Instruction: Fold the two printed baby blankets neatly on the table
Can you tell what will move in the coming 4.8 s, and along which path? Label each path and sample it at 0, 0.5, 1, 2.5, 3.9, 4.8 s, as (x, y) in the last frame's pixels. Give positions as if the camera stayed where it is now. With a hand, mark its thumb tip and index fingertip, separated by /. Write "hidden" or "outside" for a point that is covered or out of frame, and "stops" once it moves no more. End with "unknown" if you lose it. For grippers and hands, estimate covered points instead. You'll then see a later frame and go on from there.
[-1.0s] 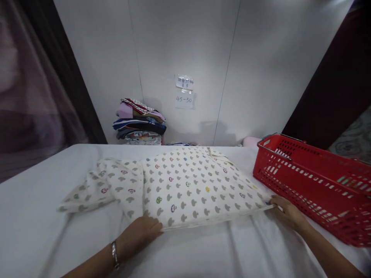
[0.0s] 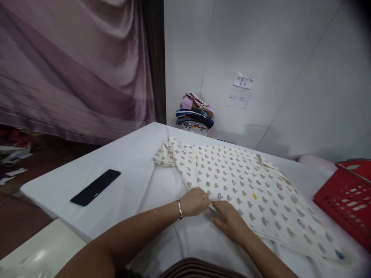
white mushroom-print baby blanket: (232, 181) (230, 182) (225, 180) (217, 178) (201, 174) (205, 170)
left hand: (208, 206)/(205, 205) (193, 191)/(191, 185) (160, 199)/(160, 200) (160, 172)/(159, 172) (147, 165)/(151, 161) (136, 175)/(137, 176)
right hand: (214, 217)/(210, 206) (209, 214)/(206, 217) (208, 215)/(207, 219) (168, 161)/(171, 167) (150, 165)/(149, 164) (170, 146)/(168, 146)

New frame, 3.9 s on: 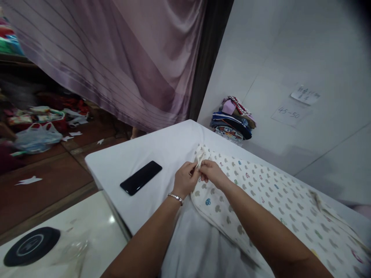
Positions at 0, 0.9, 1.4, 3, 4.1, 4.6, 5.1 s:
white mushroom-print baby blanket: (272, 208) (260, 196) (246, 188) (273, 212) hidden (271, 215) (282, 226)
left hand: (196, 169)/(200, 166) (182, 176)/(183, 178) (178, 175)/(178, 175) (169, 169)/(168, 169) unknown
right hand: (200, 171)/(199, 169) (212, 150)/(208, 149) (208, 150)/(206, 149) (246, 173)/(245, 168) (221, 154)/(218, 153) (240, 258)/(228, 238) (239, 250)/(230, 236)

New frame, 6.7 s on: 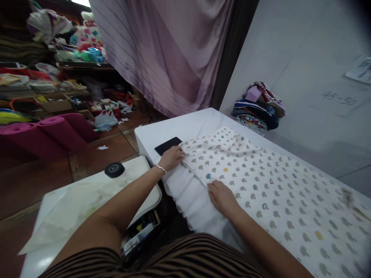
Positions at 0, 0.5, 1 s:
left hand: (183, 157)/(185, 156) (187, 163)/(185, 165) (180, 157)/(185, 160)
right hand: (210, 191)/(208, 189) (214, 192)/(210, 190) (234, 202)/(227, 196)

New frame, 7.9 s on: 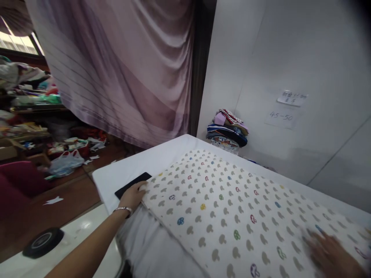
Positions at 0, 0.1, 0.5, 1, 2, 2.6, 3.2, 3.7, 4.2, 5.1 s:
white mushroom-print baby blanket: (255, 212) (253, 212) (250, 223) (248, 212) (253, 217) (253, 219) (245, 212) (239, 209) (237, 200) (228, 200)
left hand: (144, 190)/(146, 183) (142, 190)/(144, 181) (145, 188)/(144, 186) (183, 155)/(179, 158) (212, 177)/(210, 177) (209, 156)/(208, 158) (214, 168)/(213, 162) (214, 169)/(213, 162) (210, 167)/(213, 165) (207, 168)/(210, 167)

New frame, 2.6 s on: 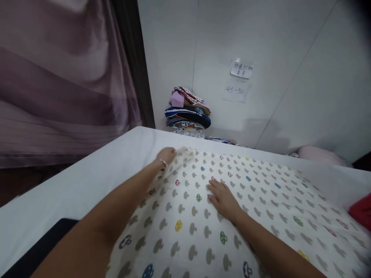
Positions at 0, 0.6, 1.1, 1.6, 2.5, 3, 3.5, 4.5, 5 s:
white mushroom-print baby blanket: (235, 208) (226, 204) (219, 199) (214, 191) (206, 191) (205, 192) (213, 191) (237, 193) (241, 196)
left hand: (173, 153)/(173, 156) (183, 165)/(181, 158) (183, 166)/(181, 158) (178, 166)/(181, 161) (175, 168)/(179, 164) (177, 166)/(181, 165) unknown
right hand: (211, 196)/(207, 187) (213, 189)/(209, 179) (222, 159)/(225, 154) (232, 159)/(234, 154) (274, 165)/(279, 163) (292, 172)/(297, 171) (336, 227)/(337, 220) outside outside

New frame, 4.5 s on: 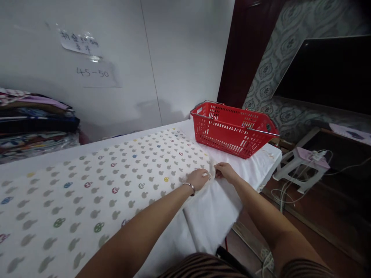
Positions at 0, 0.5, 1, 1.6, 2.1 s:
left hand: (209, 176)/(209, 175) (213, 161)/(214, 169) (213, 168)/(216, 172) (164, 166)/(166, 163) (177, 161)/(179, 157)
right hand: (214, 166)/(215, 169) (213, 165)/(213, 169) (214, 166)/(216, 168) (210, 159)/(210, 159) (199, 159)/(196, 157)

